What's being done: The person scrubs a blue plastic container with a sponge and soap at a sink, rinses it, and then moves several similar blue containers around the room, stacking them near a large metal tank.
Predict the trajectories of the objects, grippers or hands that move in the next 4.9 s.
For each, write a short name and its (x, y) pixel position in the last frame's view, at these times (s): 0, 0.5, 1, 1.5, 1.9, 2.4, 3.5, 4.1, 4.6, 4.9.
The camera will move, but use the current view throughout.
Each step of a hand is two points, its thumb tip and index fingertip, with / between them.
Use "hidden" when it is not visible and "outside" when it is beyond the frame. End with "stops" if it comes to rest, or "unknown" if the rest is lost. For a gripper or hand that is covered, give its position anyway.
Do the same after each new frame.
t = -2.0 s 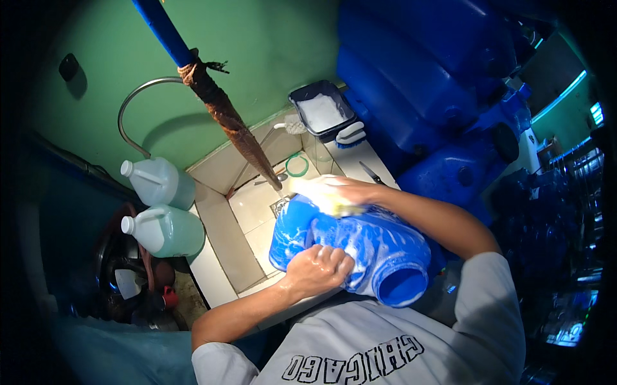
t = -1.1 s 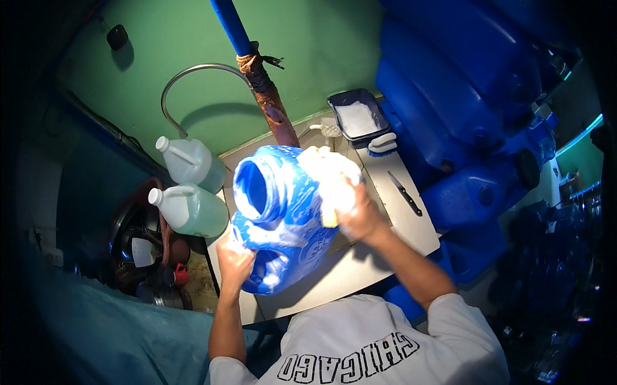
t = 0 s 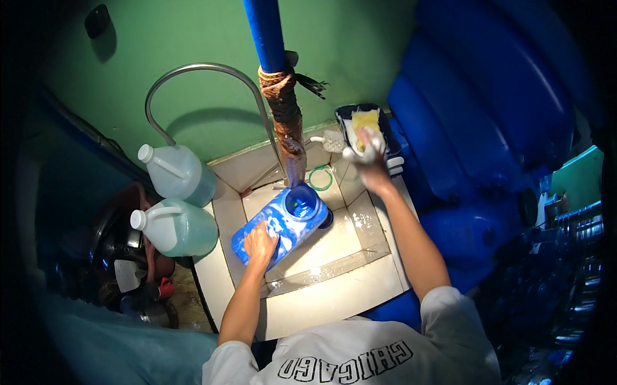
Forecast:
blue plastic water container: (280, 226) (289, 223) (308, 226) stops
blue hose with brown cloth sleeve: (284, 111) (314, 118) (298, 135) (269, 158) (268, 172) (272, 177) (298, 147) (283, 119) (295, 131) (304, 121)
left hand: (275, 235)/(266, 225) (295, 228)/(285, 217) (274, 170)/(292, 172) (256, 195)/(265, 202) (263, 213)/(270, 222) (269, 219)/(277, 227) (332, 190)/(337, 197) (319, 164)/(324, 173) (316, 184)/(322, 193) (307, 235)/(297, 221)
right hand: (343, 158)/(361, 131) (289, 193)/(300, 184) (264, 175)/(272, 183) (228, 200)/(246, 208) (233, 221)/(252, 226) (244, 235)/(251, 237) (319, 203)/(321, 202) (307, 176)/(309, 177) (300, 191)/(308, 188) (325, 197)/(328, 186)

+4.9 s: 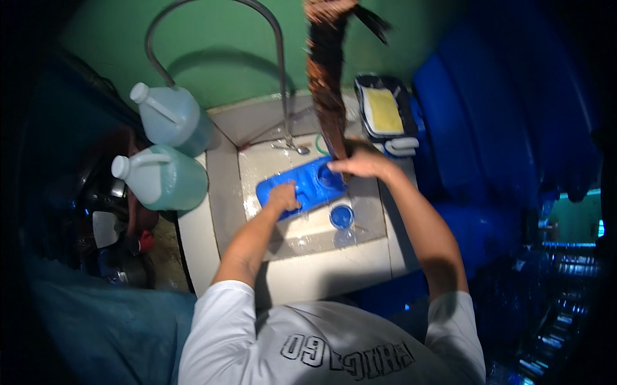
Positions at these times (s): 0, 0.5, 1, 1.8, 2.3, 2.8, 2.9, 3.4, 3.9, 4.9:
blue plastic water container: (302, 189) (293, 192) (299, 199) (292, 204) (300, 191) (302, 199) (309, 194) (318, 190) (328, 188) (367, 227)
blue hose with brown cloth sleeve: (326, 77) (348, 87) (318, 81) (320, 82) stops
left hand: (301, 201)/(293, 185) (303, 207)/(303, 201) (262, 217)/(252, 201) (291, 205)/(276, 194) (303, 186)/(290, 185) (328, 151)/(310, 126) (310, 155)/(302, 136) (312, 158)/(321, 123) (299, 141)/(291, 110) (313, 208)/(316, 209)
right hand: (330, 165)/(334, 154) (267, 164)/(260, 160) (350, 143)/(344, 139) (317, 166)/(321, 152) (331, 166)/(346, 136) (304, 225)/(327, 176) (307, 224)/(336, 175) (320, 221)/(345, 170) (342, 222)/(359, 160) (397, 242)/(396, 187)

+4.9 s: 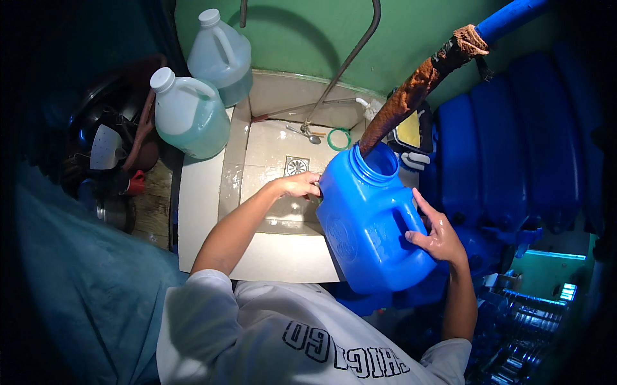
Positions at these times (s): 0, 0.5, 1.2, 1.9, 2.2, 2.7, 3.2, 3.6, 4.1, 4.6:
blue plastic water container: (373, 221) (369, 224) (371, 222) (401, 228) (349, 180) (363, 176) (333, 156) (330, 168) (308, 172) (305, 155)
blue hose with brown cloth sleeve: (416, 87) (416, 87) (409, 89) (398, 77) (398, 77) (398, 77) (398, 77) (398, 77) (410, 84) (406, 92)
left hand: (322, 194)/(324, 195) (322, 188)/(312, 198) (352, 158)/(358, 140) (402, 166)/(388, 130) (317, 82)/(329, 89) (301, 148)/(310, 146) (313, 166)/(327, 170) (285, 175)/(262, 178) (329, 194)/(325, 176) (313, 146)/(302, 135)
right hand: (409, 236)/(416, 190) (402, 241)/(411, 193) (396, 264)/(379, 255) (427, 270)/(408, 255) (393, 246)/(373, 232) (394, 231)/(424, 196) (324, 201)/(361, 156) (406, 190)/(415, 176) (299, 119)/(297, 121) (288, 160)/(293, 148)

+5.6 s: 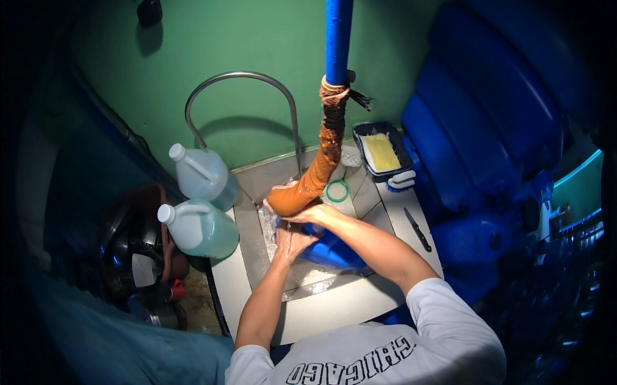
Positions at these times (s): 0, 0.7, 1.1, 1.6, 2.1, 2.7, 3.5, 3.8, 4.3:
blue plastic water container: (326, 245) (404, 224) (332, 242) (352, 232) (324, 232) (348, 255) (398, 207) (379, 231) (411, 260)
blue hose with brown cloth sleeve: (328, 154) (332, 141) (332, 141) (332, 141) (332, 141) (332, 141) (341, 129) (340, 130) (385, 151)
left hand: (321, 236)/(304, 218) (359, 219)/(328, 210) (294, 199)/(291, 175) (261, 217)/(260, 200) (316, 241)/(320, 244) (286, 230)/(275, 234) (328, 185)/(343, 194) (323, 176)/(324, 163) (324, 201)/(330, 203)
right hand: (265, 210)/(277, 201) (438, 262)/(429, 256) (394, 260)/(384, 256) (397, 259)/(401, 246) (296, 283)/(311, 246) (419, 292)/(435, 264) (430, 238)/(444, 217) (408, 247)/(427, 219) (437, 264)/(452, 223)

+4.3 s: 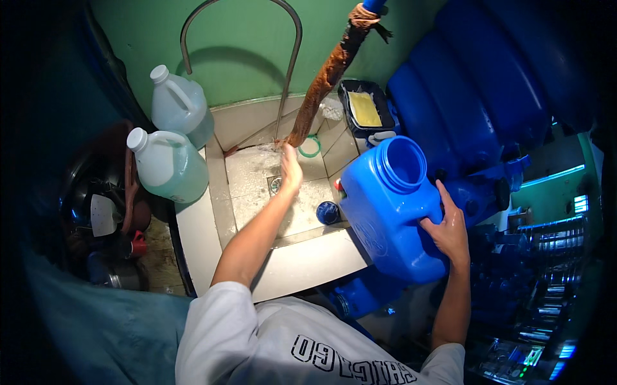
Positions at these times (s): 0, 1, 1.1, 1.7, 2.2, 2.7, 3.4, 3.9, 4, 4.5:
blue plastic water container: (395, 212) (388, 211) (389, 209) (387, 206) (382, 200) (384, 204) (384, 207) (393, 206) (398, 208) (407, 221)
round blue screw cap: (328, 213) hidden hidden hidden (308, 203) (284, 168) (293, 165) (329, 177) (364, 167) (397, 176)
left hand: (303, 148)/(307, 152) (344, 205)/(345, 195) (355, 199)/(353, 193) (345, 207)/(342, 205) (309, 210)/(309, 207) (293, 182)/(295, 177) (285, 159)/(294, 158) (325, 153)/(333, 163) (359, 144)/(358, 153) (411, 174)/(392, 151)
right hand: (422, 218)/(438, 180) (423, 228)/(435, 195) (423, 228)/(435, 196) (424, 231)/(437, 197) (425, 228)/(445, 205) (425, 229)/(445, 204) (427, 227)/(445, 202) (427, 233)/(431, 199) (424, 232)/(429, 199) (416, 229)/(424, 196)

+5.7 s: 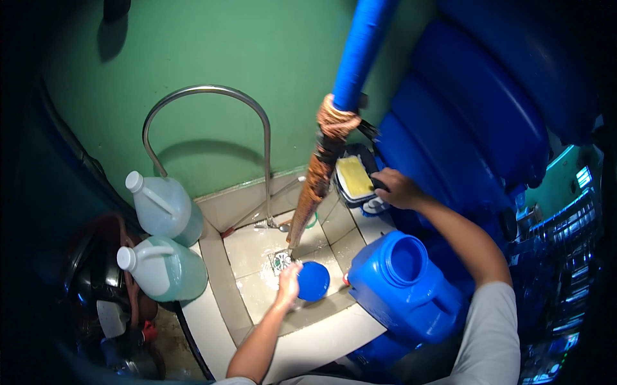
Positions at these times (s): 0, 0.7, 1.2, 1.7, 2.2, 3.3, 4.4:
yellow and white sponge: (355, 177) (348, 244) (271, 283) (275, 274) (385, 166) (356, 184) (356, 184)
round blue screw cap: (311, 281) (297, 282) (289, 281) (282, 280) (275, 279) (287, 250) (291, 254)
blue hose with brown cloth sleeve: (320, 173) (320, 173) (320, 173) (320, 173) (320, 173) (341, 168) (334, 169)
left hand: (300, 263)/(302, 269) (277, 275)/(290, 268) (260, 282)/(271, 275) (265, 272)/(279, 273) (263, 263)/(273, 266) (270, 234)/(281, 229) (278, 245)/(291, 238)
right hand: (380, 193)/(375, 177) (341, 257)/(344, 227) (269, 272)/(272, 267) (272, 270)/(274, 260) (389, 143)/(388, 139) (266, 231)/(279, 232) (291, 243)/(295, 236)

